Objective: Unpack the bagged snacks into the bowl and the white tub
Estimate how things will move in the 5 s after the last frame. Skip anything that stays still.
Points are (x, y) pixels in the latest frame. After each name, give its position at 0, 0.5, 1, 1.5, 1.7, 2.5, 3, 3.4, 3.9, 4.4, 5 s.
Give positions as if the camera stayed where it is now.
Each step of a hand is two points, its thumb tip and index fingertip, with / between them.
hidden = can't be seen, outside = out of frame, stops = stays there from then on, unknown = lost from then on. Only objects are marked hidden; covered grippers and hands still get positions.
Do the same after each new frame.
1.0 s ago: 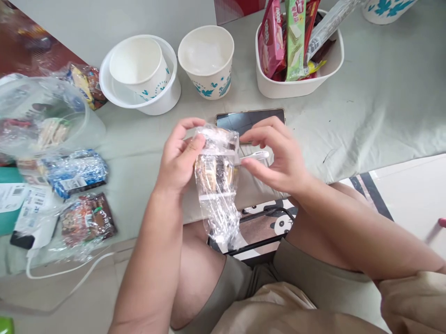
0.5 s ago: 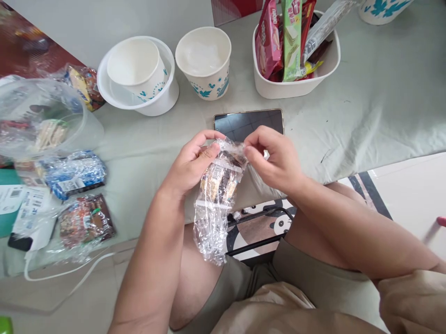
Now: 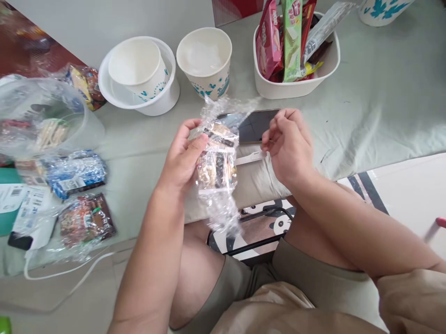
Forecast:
clear plastic wrap: (220, 165) (232, 135) (239, 144) (208, 139) (218, 148) (212, 140) (203, 131) (187, 125) (189, 123) (194, 135) (193, 135)
yellow and brown snack packets: (217, 158) (226, 154) (230, 156) (196, 129) (208, 144) (211, 142) (208, 139) (206, 141) (211, 141) (286, 104) (320, 56)
blue and white biscuit packet: hidden hidden hidden (204, 165) (231, 180) (224, 176) stops
left hand: (211, 133)/(203, 126) (222, 140)/(213, 129) (234, 154)/(221, 134) (185, 127)/(192, 121) (192, 127)/(201, 123) (171, 137)/(169, 138) (180, 129)/(176, 131) (156, 102)/(158, 124) (160, 99)/(157, 126) (123, 100)/(127, 125) (123, 97)/(129, 120)
right hand: (270, 114)/(269, 128) (235, 154)/(241, 155) (241, 139)/(252, 152) (263, 115)/(258, 132) (235, 138)/(241, 145) (252, 140)/(255, 138) (236, 145)/(223, 145) (202, 158)/(201, 120) (210, 155)/(196, 126) (287, 104)/(288, 75) (328, 52)/(326, 26)

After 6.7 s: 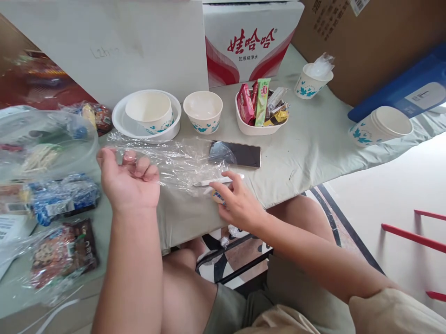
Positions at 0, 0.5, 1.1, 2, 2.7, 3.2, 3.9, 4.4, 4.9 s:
clear plastic wrap: (178, 165) (183, 164) (175, 161) (200, 185) (211, 167) (227, 149) (225, 146) (226, 152) (205, 175)
blue and white biscuit packet: (219, 196) (301, 81) (273, 92) stops
left hand: (107, 147)/(113, 158) (125, 138)/(128, 153) (130, 138)/(125, 150) (183, 167)/(182, 169) (155, 146)/(154, 155) (179, 160)/(179, 156) (184, 155)/(186, 157) (207, 150)/(209, 161) (164, 141)/(159, 180)
right hand: (223, 202)/(209, 187) (289, 95)/(295, 72) (282, 102)/(278, 108) (223, 174)/(225, 152) (264, 134)/(255, 153) (286, 130)/(285, 129) (246, 171)/(254, 157) (256, 164)/(242, 158) (254, 187)/(246, 188)

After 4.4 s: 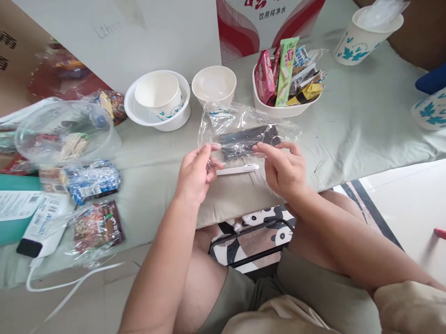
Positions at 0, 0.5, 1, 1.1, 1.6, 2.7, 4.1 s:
clear plastic wrap: (237, 139) (211, 165) (222, 179) (226, 174) (234, 150) (224, 174) (220, 171)
left hand: (214, 136)/(217, 150) (164, 127)/(164, 170) (178, 152)/(179, 177) (176, 133)/(184, 169) (200, 151)/(206, 157) (174, 142)/(181, 146) (148, 132)/(158, 143)
right hand: (272, 153)/(255, 146) (268, 182)/(258, 182) (249, 167)/(242, 143) (253, 153)/(255, 155) (278, 127)/(275, 128) (272, 157)/(273, 144) (287, 138)/(279, 136)

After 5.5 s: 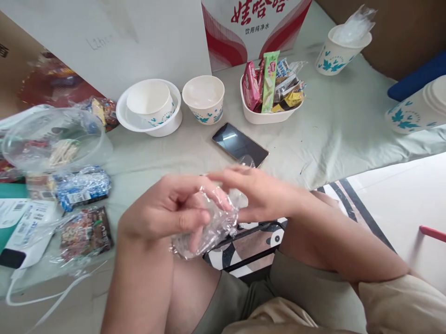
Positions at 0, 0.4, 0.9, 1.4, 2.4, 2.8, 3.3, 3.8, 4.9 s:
clear plastic wrap: (213, 218) (250, 142) (239, 148) (237, 166) (236, 171) (234, 165) (243, 163) (214, 74) hidden
left hand: (212, 210)/(231, 211) (202, 144)/(212, 147) (229, 160)/(212, 147) (218, 161)/(224, 163) (217, 158)/(222, 155) (221, 167)/(210, 146) (239, 169)/(243, 165) (190, 163)/(192, 160) unknown
right hand: (221, 225)/(206, 198) (247, 148)/(256, 161) (257, 140)/(259, 141) (255, 159)/(253, 163) (259, 159)/(244, 169) (237, 172)/(239, 154) (241, 169)/(242, 154) (220, 85)/(207, 77) unknown

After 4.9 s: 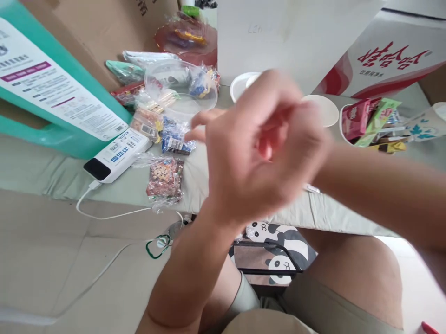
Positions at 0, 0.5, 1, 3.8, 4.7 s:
white craft knife: (311, 189) hidden hidden (314, 176) (322, 174)
bundle of brown snack packets: (165, 178) (187, 198) (302, 180) hidden (291, 160)
clear plastic wrap: (164, 183) (187, 208) (302, 189) hidden (295, 156)

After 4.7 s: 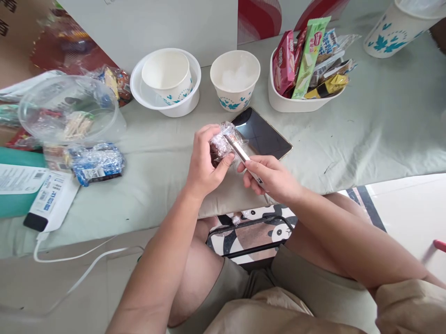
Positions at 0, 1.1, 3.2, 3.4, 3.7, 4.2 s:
white craft knife: (244, 159) (239, 178) hidden hidden hidden hidden
bundle of brown snack packets: (224, 147) (222, 153) (251, 163) (240, 176) (238, 181) (253, 154)
clear plastic wrap: (224, 142) (221, 149) (202, 151) (205, 161) (216, 168) (232, 158)
left hand: (235, 160)/(220, 130) (208, 142)/(206, 131) unknown
right hand: (238, 162)/(238, 174) (236, 176)/(235, 155) (263, 141)/(232, 152) (251, 155)/(233, 166) (243, 170)/(228, 169) (241, 162)/(246, 140)

